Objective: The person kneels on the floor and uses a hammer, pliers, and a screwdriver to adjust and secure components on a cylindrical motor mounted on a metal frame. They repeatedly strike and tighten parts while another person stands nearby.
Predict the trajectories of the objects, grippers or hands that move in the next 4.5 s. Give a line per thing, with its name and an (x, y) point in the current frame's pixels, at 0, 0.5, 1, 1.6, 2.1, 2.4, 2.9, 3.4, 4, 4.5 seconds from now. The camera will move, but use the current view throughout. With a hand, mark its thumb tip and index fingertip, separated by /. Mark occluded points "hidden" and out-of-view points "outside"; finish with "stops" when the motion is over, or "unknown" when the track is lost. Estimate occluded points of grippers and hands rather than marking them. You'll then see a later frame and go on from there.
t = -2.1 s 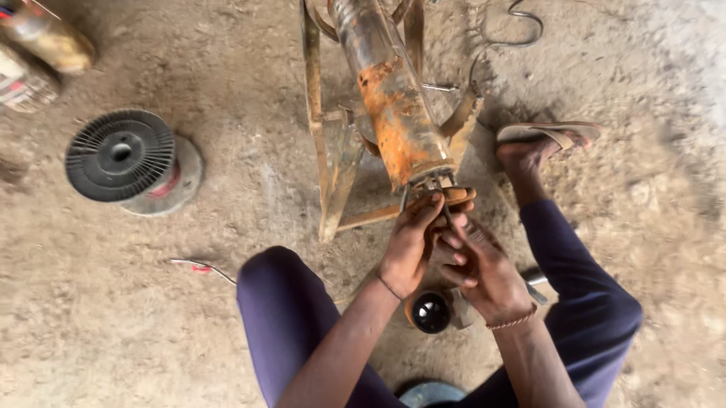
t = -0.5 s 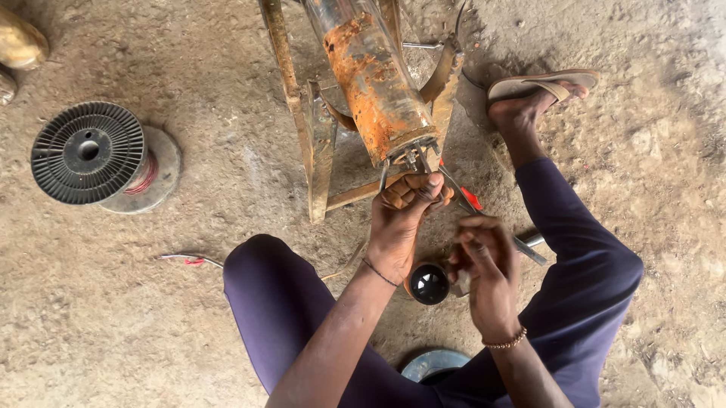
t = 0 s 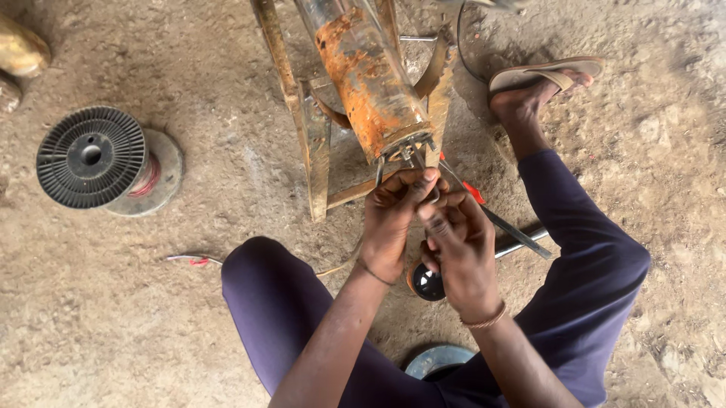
L-shaped metal hex key: (429, 181) (427, 173) (427, 182) (426, 188) (449, 218) (349, 195) (326, 194) (328, 191) (370, 197) (419, 182)
left hand: (430, 179)/(434, 179) (433, 185)/(437, 180) (421, 183)/(439, 173) (418, 181)/(439, 174) (427, 205)/(453, 213) (354, 207)/(380, 210) (323, 194)/(354, 199) (322, 193)/(354, 198) (382, 204)/(403, 205) (416, 180)/(438, 176)
right hand: (427, 211)/(432, 211) (478, 219)/(481, 209) (425, 212)/(427, 212) (463, 219)/(479, 203) (480, 204)/(482, 193) (428, 157)/(438, 144) (414, 150)/(418, 141) (409, 149)/(421, 139) (418, 160)/(428, 158) (435, 211)/(423, 214)

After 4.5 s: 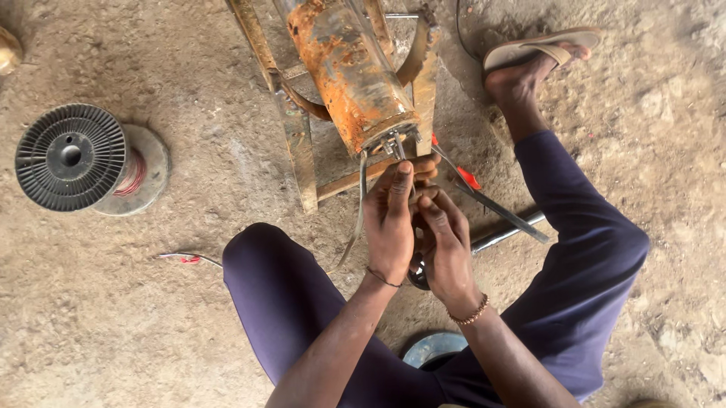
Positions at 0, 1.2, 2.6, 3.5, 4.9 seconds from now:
L-shaped metal hex key: (407, 171) (427, 181) (412, 170) (418, 175) (349, 189)
left hand: (404, 170)/(427, 165) (422, 171)/(457, 174) (418, 169)/(425, 171) (407, 168)/(430, 171) (340, 194)/(365, 199)
right hand: (425, 201)/(413, 204) (476, 225)/(481, 217) (444, 202)/(437, 192) (453, 228)/(454, 216) (400, 128)/(414, 125)

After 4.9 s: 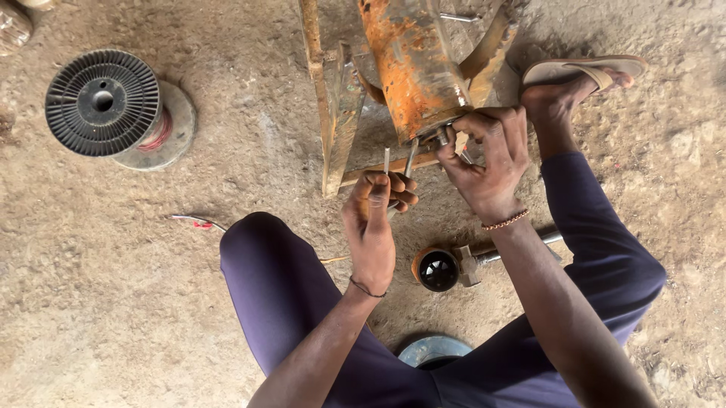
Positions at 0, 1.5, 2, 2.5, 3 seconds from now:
L-shaped metal hex key: (387, 177) (456, 164) (460, 159) (463, 169) (463, 164)
left hand: (378, 181)/(400, 190) (446, 163)/(462, 168) (451, 172)/(461, 172) (458, 165)/(470, 162) (450, 159)/(468, 162)
right hand: (444, 125)/(458, 125) (478, 198)/(480, 194) (452, 203)/(450, 212) (503, 225)/(495, 219) (466, 194)/(476, 196)

